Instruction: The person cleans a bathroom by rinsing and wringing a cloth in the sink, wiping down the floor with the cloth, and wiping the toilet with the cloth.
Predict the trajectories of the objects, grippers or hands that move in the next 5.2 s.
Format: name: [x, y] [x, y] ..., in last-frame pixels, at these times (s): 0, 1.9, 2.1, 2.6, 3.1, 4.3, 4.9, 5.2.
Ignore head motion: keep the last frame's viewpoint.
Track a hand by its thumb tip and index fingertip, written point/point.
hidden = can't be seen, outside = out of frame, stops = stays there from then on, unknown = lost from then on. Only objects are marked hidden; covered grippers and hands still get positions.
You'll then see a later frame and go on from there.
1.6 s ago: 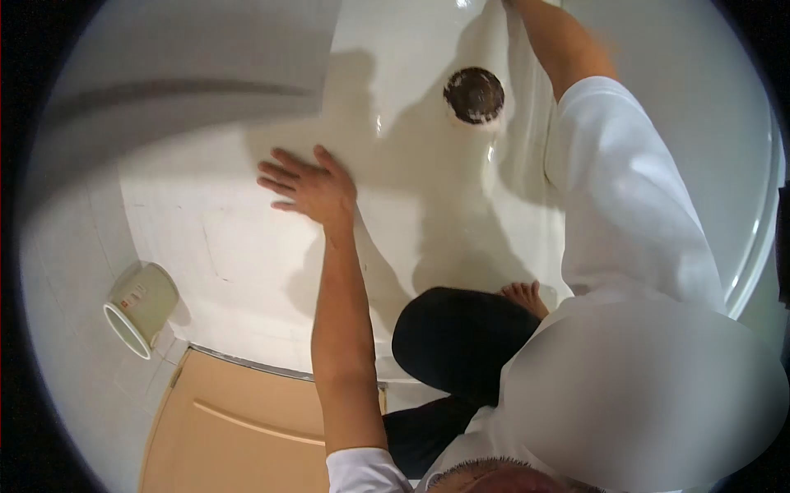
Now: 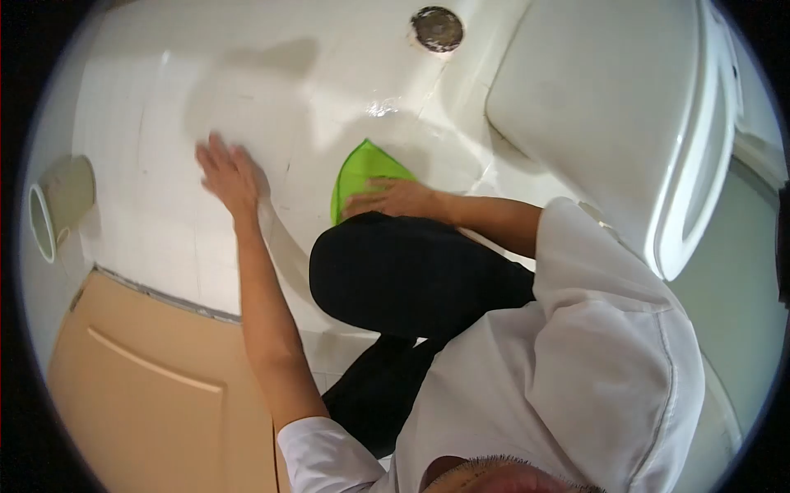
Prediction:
green cloth: [368, 179] hidden [341, 272] [501, 177] [491, 174] [407, 258] [404, 276] [540, 179]

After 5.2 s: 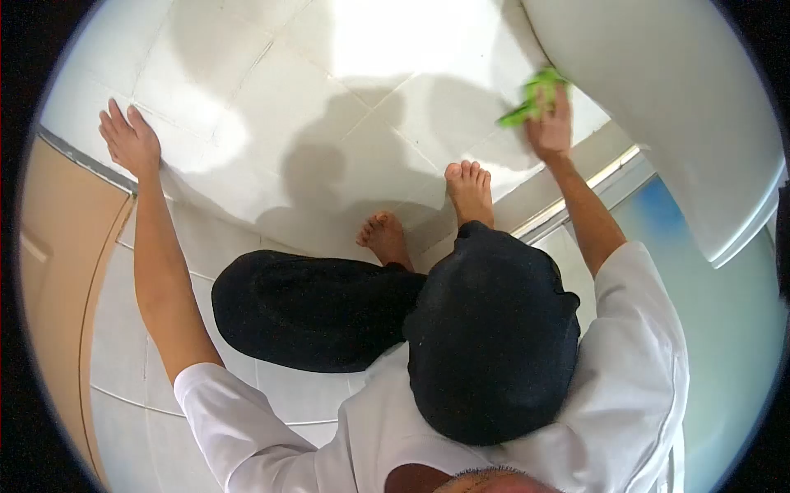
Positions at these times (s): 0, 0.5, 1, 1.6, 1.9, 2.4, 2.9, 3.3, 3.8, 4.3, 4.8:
green cloth: [537, 96] [524, 107] [503, 124] [351, 67] [283, 68] [292, 232] [384, 269] [334, 245] [346, 151] [456, 139] [539, 150]
left hand: [133, 102]/[112, 94] [135, 96]/[115, 96] [214, 16]/[156, 41] [351, 92]/[352, 44] [292, 89]/[284, 57] [312, 242]/[281, 243] [392, 262]/[387, 272] [331, 244]/[335, 242] [256, 102]/[233, 84] [274, 60]/[210, 29] [261, 62]/[199, 35]
right hand: [523, 113]/[527, 92] [524, 117]/[535, 93] [491, 135]/[506, 108] outside outside outside outside outside [383, 8]/outside [461, 157]/[452, 132] [526, 146]/[553, 137]

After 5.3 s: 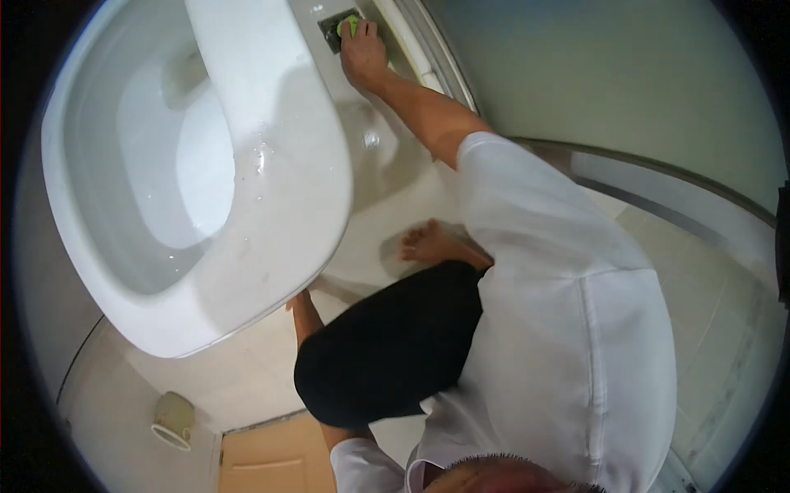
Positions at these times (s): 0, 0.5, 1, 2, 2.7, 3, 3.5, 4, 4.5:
green cloth: [351, 27] [355, 42] [346, 124] [396, 60] [359, 20] outside outside outside [351, 8]
left hand: [270, 258]/[264, 279] [270, 310]/[268, 321] [254, 308]/[248, 310] [93, 299]/[114, 277] [67, 218]/[89, 217] [65, 228]/[89, 231] [61, 207]/[88, 220] [60, 205]/[88, 220] [70, 243]/[93, 250]
right hand: [355, 52]/[353, 30] [351, 63]/[351, 41] [353, 142]/[334, 120] [357, 23]/[363, 32] [327, 30]/[352, 12] outside outside outside [340, 22]/outside

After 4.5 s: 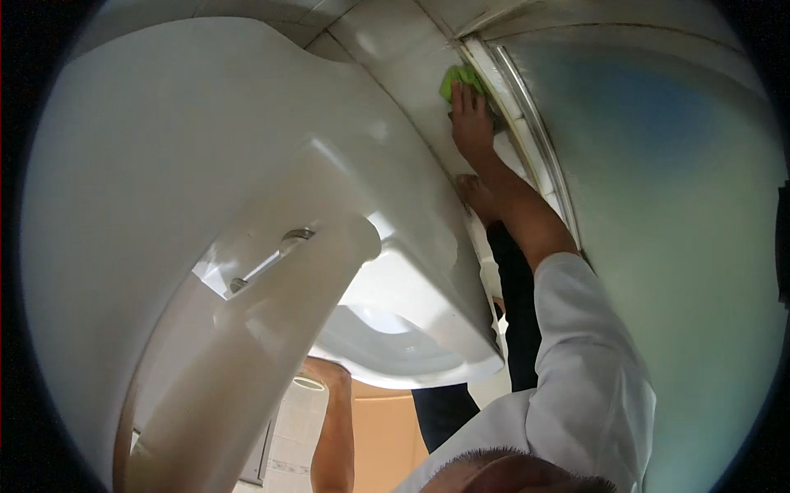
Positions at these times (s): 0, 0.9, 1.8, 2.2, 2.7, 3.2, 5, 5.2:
green cloth: [462, 83] [380, 36] [454, 106] [511, 245] [542, 379] [525, 463] hidden [138, 429]
left hand: [291, 348]/[298, 333] [289, 353]/[294, 335] [292, 351]/[299, 331] [292, 347]/[309, 328] [315, 391]/[325, 376] [376, 463]/[383, 459] unknown
right hand: [455, 103]/[454, 72] [384, 73]/[366, 60] [448, 127]/[438, 107] [518, 255]/[520, 234] [544, 373]/[541, 365] [514, 465]/[512, 452] unknown

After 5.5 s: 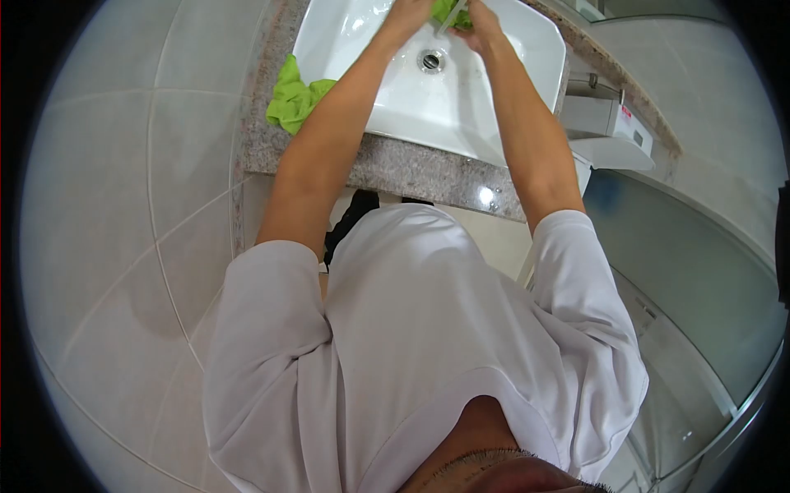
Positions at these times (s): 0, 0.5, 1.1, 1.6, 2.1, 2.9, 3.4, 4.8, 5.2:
green cloth: [451, 12] [452, 16] [453, 21] [493, 52] [455, 48] [458, 41] [466, 64] [456, 40] [457, 34]
green cloth: [296, 97] [296, 97] [407, 54] [352, 21] [382, 28] stops

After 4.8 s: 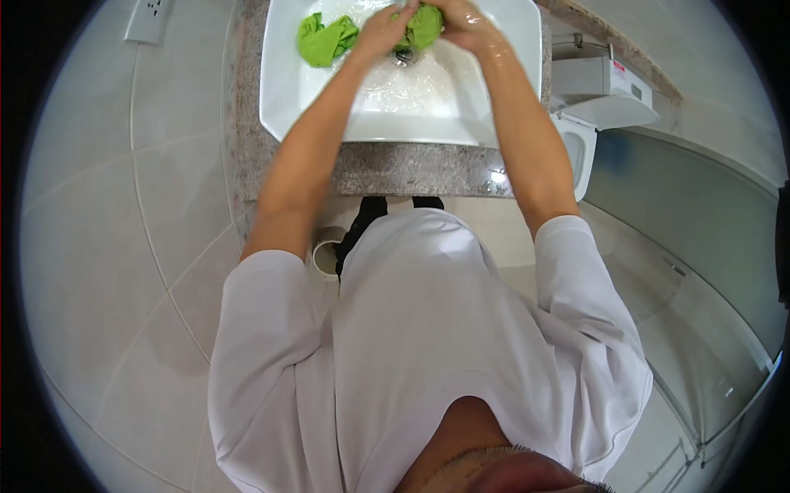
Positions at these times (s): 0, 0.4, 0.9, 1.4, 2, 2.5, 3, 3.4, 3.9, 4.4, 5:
green cloth: [422, 27] [419, 21] [387, 45] [437, 19] [424, 3] [447, 8] [436, 21] [463, 24] [417, 31] [419, 25] [429, 22]
left hand: [410, 12]/[404, 16] [419, 3]/[418, 2] [457, 11]/[443, 15] [416, 19]/[401, 11] outside/[427, 4] outside/[438, 5] [424, 1]/[416, 5] outside outside outside [490, 17]/[479, 19]
right hand: outside outside outside/[420, 2] outside outside/[409, 1] outside [449, 1]/outside [459, 7]/[463, 3] outside outside [465, 1]/outside

